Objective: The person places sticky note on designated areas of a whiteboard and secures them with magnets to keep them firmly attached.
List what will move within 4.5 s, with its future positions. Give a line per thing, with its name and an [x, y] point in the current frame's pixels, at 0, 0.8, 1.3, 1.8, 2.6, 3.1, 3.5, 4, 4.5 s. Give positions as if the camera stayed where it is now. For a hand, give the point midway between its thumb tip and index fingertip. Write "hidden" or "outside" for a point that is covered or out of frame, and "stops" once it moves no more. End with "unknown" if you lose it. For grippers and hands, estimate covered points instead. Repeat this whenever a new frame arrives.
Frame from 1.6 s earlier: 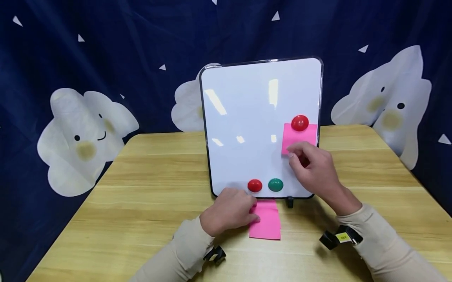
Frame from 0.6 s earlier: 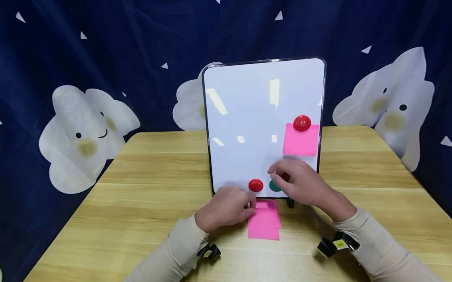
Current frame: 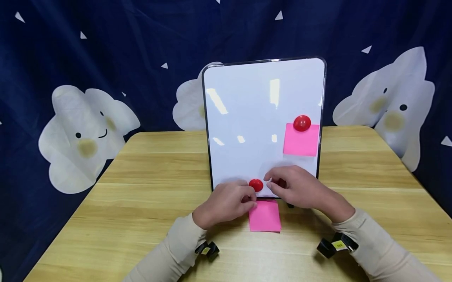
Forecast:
pink sticky note: [264, 217] [261, 208] [257, 201] [254, 192] [247, 177] [245, 171] [242, 166] [236, 157] [233, 147]
left hand: [254, 205] [252, 199] [250, 190] [245, 182] [236, 167] [232, 164] [228, 159] [221, 152] [218, 141]
right hand: [266, 186] [267, 186] [272, 189] [276, 188] stops

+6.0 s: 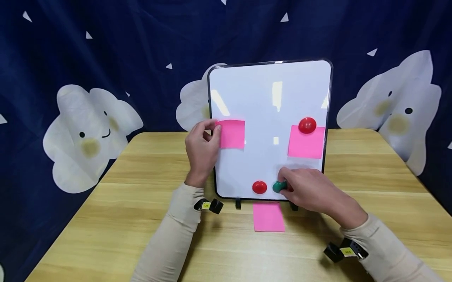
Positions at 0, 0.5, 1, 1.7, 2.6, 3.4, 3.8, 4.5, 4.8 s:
green round magnet: [280, 186] [280, 186] [278, 187] [275, 186] [274, 182] [258, 160] [251, 147] [243, 125] [236, 118]
right hand: [280, 192] [280, 191] [279, 193] [277, 192] [275, 187] [261, 165] [253, 152] [244, 125] [238, 118]

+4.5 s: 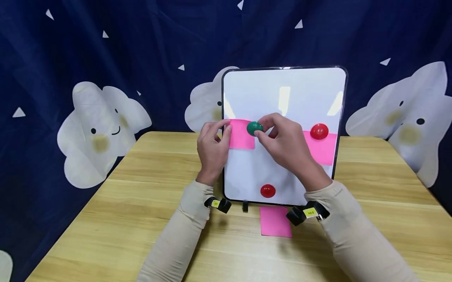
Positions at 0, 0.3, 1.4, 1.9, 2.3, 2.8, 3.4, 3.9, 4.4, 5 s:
green round magnet: [255, 128] [248, 121] [242, 117] stops
right hand: [257, 129] [251, 121] [242, 116] [242, 115] [242, 115] [242, 116] [242, 115] [243, 115] [247, 116] [258, 135]

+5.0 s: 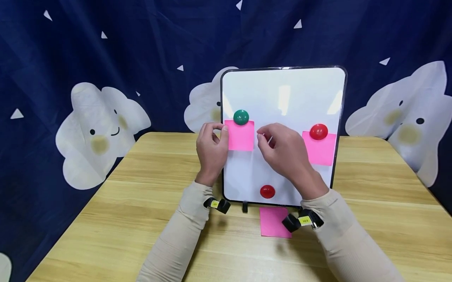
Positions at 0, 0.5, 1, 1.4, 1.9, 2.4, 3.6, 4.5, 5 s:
left hand: [223, 127] [222, 128] [222, 130] [221, 138] [228, 157] [236, 166] [243, 171] [246, 174] [247, 175]
right hand: [257, 135] [263, 148] [268, 155] [272, 169] [272, 186] [275, 202] [282, 227] stops

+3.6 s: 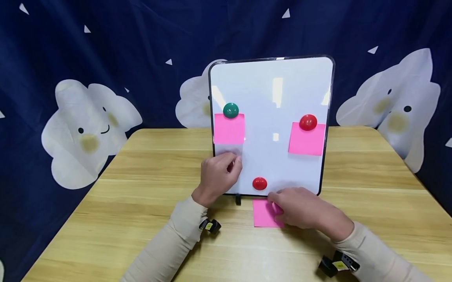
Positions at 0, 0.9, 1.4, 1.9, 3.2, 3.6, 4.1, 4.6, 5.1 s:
pink sticky note: [268, 213] [267, 216] [266, 218] [266, 217] [271, 215] [274, 211] [273, 203] [274, 195] [275, 191]
left hand: [234, 164] [237, 167] [239, 168] [239, 169] [241, 171] stops
right hand: [275, 217] [277, 219] [274, 217] [273, 214] [277, 207] [279, 204] [280, 198] [281, 192] [283, 189]

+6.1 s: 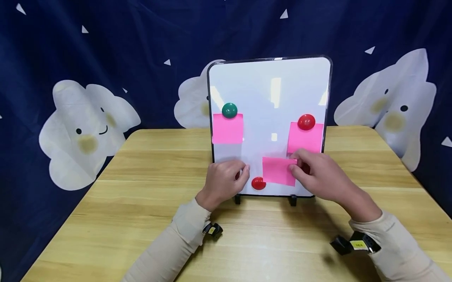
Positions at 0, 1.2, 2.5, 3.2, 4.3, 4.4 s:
pink sticky note: [280, 171] [273, 143] [271, 137] [272, 132] stops
left hand: [242, 173] [243, 175] [245, 177] [249, 174] [258, 185] [257, 185]
right hand: [290, 170] [287, 139] [283, 133] stops

